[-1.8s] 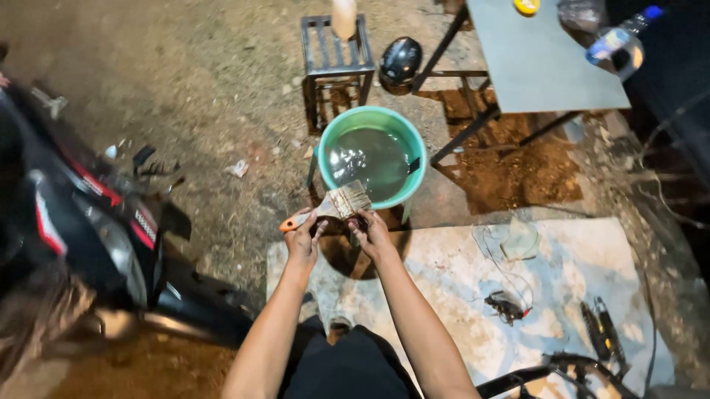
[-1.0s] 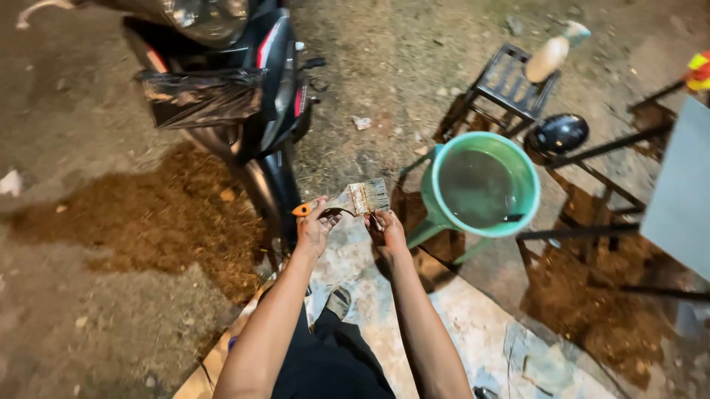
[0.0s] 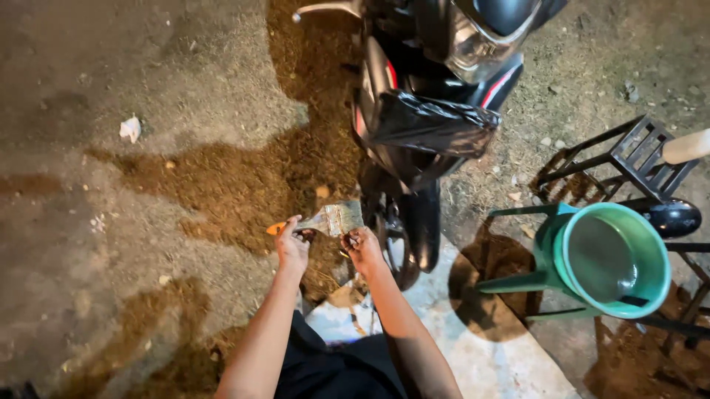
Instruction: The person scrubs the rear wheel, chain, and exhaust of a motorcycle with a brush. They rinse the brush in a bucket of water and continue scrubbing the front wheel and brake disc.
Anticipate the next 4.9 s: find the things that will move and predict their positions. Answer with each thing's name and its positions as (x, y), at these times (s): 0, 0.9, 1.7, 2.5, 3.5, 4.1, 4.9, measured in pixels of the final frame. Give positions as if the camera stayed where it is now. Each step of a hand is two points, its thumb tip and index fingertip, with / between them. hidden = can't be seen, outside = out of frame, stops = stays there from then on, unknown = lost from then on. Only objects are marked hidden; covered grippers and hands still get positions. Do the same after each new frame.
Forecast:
paintbrush with orange-tipped handle: (317, 222) (270, 137) (260, 62) outside outside outside outside
left hand: (294, 220)/(298, 218) (245, 135)/(250, 135) (243, 58)/(244, 61) outside outside outside outside
right hand: (355, 229)/(356, 231) (308, 149)/(306, 152) (297, 84)/(294, 86) (293, 25)/(289, 29) outside outside outside

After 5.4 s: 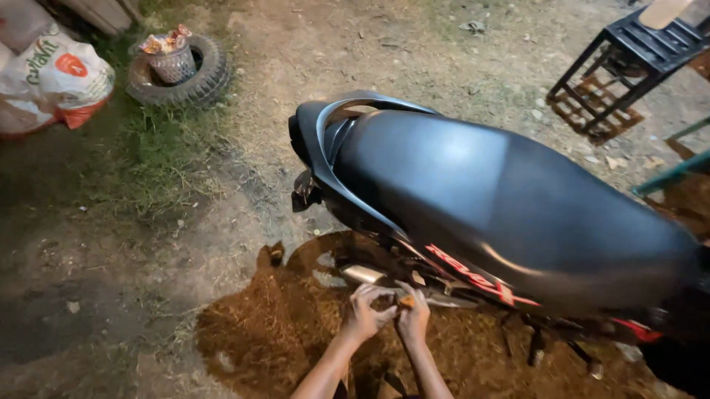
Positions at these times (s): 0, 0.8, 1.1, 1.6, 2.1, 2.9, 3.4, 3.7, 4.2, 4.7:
paintbrush with orange-tipped handle: (397, 297) (398, 274) (403, 266) (410, 256) (411, 244) (395, 265) (355, 246) (316, 228) (323, 237) (331, 236)
left hand: (395, 307)/(392, 291) (379, 273)/(376, 263) (376, 272)/(374, 262) (376, 268)/(376, 261) (377, 260)/(377, 252) (376, 255)/(374, 241) (340, 251)/(336, 243) (318, 235)/(314, 230) (328, 241)/(327, 238) (337, 242)/(336, 240)
right hand: (403, 300)/(400, 288) (387, 268)/(387, 266) (398, 262)/(400, 260) (402, 251)/(405, 250) (409, 243)/(409, 241) (385, 260)/(392, 262) (349, 247)/(355, 246) (324, 234)/(325, 222) (409, 209)/(408, 195) (373, 228)/(365, 219)

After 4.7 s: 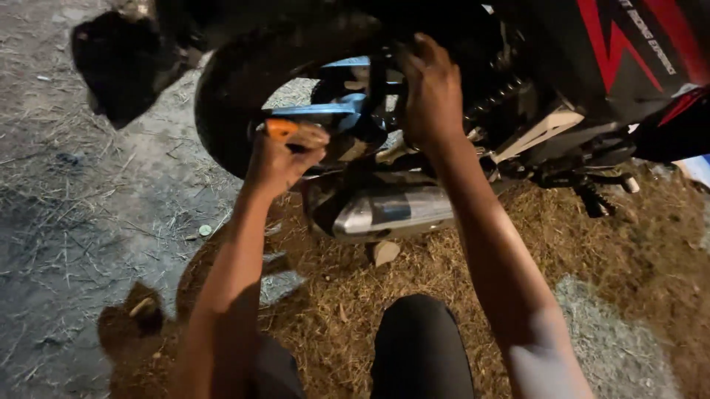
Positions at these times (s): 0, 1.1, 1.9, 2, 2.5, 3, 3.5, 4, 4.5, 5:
paintbrush with orange-tipped handle: (305, 137) (355, 105) (374, 116) (370, 111) (378, 77) (393, 88) (384, 76) (356, 47) (389, 69) (345, 111)
left hand: (323, 148)/(320, 142) (361, 124)/(377, 115) (360, 125)/(389, 124) (370, 120)/(387, 117) (385, 93)/(390, 76) (422, 84)/(433, 89) (394, 89)/(398, 74) (362, 72)/(366, 49) (404, 84)/(401, 64) (369, 122)/(362, 116)
right hand: (415, 75)/(400, 44) (399, 111)/(398, 101) (402, 119)/(399, 105) (396, 121)/(391, 109) (412, 107)/(410, 97) (426, 106)/(429, 81) (447, 89)/(450, 74) (416, 96)/(422, 94) (418, 115)/(420, 114) (389, 126)/(383, 115)

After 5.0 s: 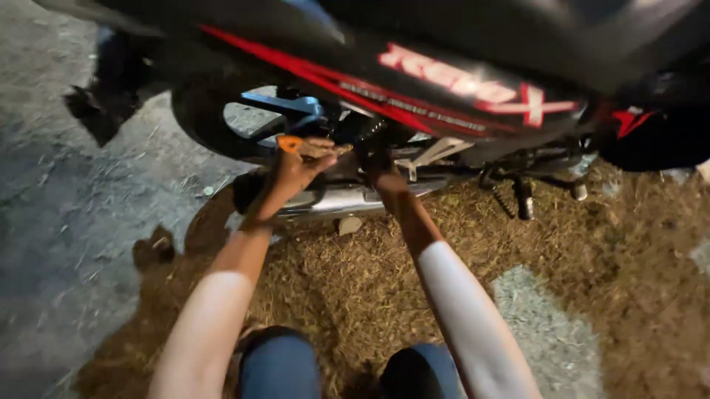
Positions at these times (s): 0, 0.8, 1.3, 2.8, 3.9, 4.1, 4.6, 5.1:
paintbrush with orange-tipped handle: (315, 149) (290, 143) (296, 145) (347, 183) (337, 201) (338, 201) (338, 203) (330, 204)
black folding passenger footpeg: hidden hidden hidden hidden (367, 158) (367, 159) (369, 167) (374, 174)
left hand: (334, 160)/(330, 153) (305, 145)/(297, 138) (299, 145)/(302, 148) (353, 199)/(357, 190) (342, 200)/(343, 196) (343, 202)/(344, 199) (349, 216)/(346, 202) (339, 198)/(339, 200)
right hand: (364, 156)/(362, 144) (361, 177)/(359, 157) (372, 172)/(373, 149) (364, 198)/(356, 173) (349, 177)/(348, 161) (348, 177)/(346, 161) (344, 183)/(353, 171) (347, 188)/(347, 181)

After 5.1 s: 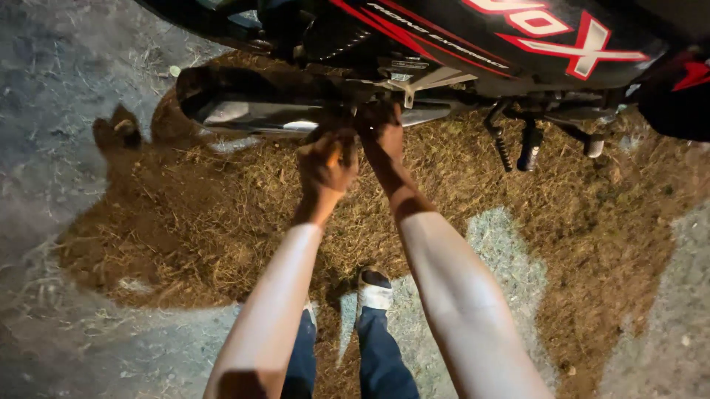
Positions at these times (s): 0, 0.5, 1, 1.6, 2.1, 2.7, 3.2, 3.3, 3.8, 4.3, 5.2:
paintbrush with orange-tipped handle: (335, 139) (347, 137) (323, 123) (349, 127) (415, 144) (436, 144) (444, 110) (470, 104) (454, 102) (461, 121) (391, 124)
black folding passenger footpeg: (396, 109) (397, 133) (398, 132) (404, 137) hidden hidden hidden hidden hidden hidden (425, 131)
left hand: (348, 132)/(347, 135) (360, 142)/(363, 146) (326, 119)/(329, 117) (354, 137)/(361, 129) (405, 159)/(426, 146) (438, 163)/(445, 159) (436, 127)/(432, 127) (454, 115)/(459, 115) (440, 128)/(431, 128) (456, 126)/(451, 126) (404, 122)/(407, 120)
right hand: (357, 119)/(359, 110) (383, 198)/(391, 199) (395, 153)/(406, 144) (396, 146)/(400, 151) (392, 150)/(395, 148) (396, 139)/(393, 133) (378, 133)/(378, 129) (385, 132)/(384, 126) (395, 119)/(404, 105) (445, 124)/(439, 125) (396, 142)/(395, 135)

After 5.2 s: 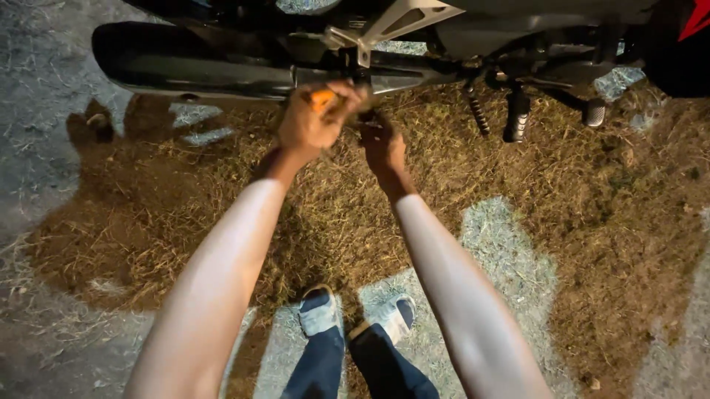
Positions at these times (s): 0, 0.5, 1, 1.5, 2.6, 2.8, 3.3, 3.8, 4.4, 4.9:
paintbrush with orange-tipped handle: (342, 100) (358, 143) (322, 104) (367, 101) (336, 100) (293, 108) (266, 129) (349, 132) (352, 91) (367, 108)
left hand: (356, 97)/(358, 95) (362, 151)/(364, 149) (317, 95)/(321, 99) (376, 109)/(381, 106) (343, 101)/(344, 101) (306, 110)/(307, 104) (300, 140)/(289, 124) (357, 137)/(362, 125) (364, 92)/(363, 79) (378, 109)/(379, 104)
right hand: (364, 126)/(364, 119) (384, 131)/(374, 126) (375, 117)/(373, 107) (371, 126)/(366, 115) (380, 145)/(390, 128) (377, 145)/(391, 128) (377, 145)/(389, 133) (365, 149)/(371, 132) (357, 148)/(367, 124) (357, 157)/(360, 137)

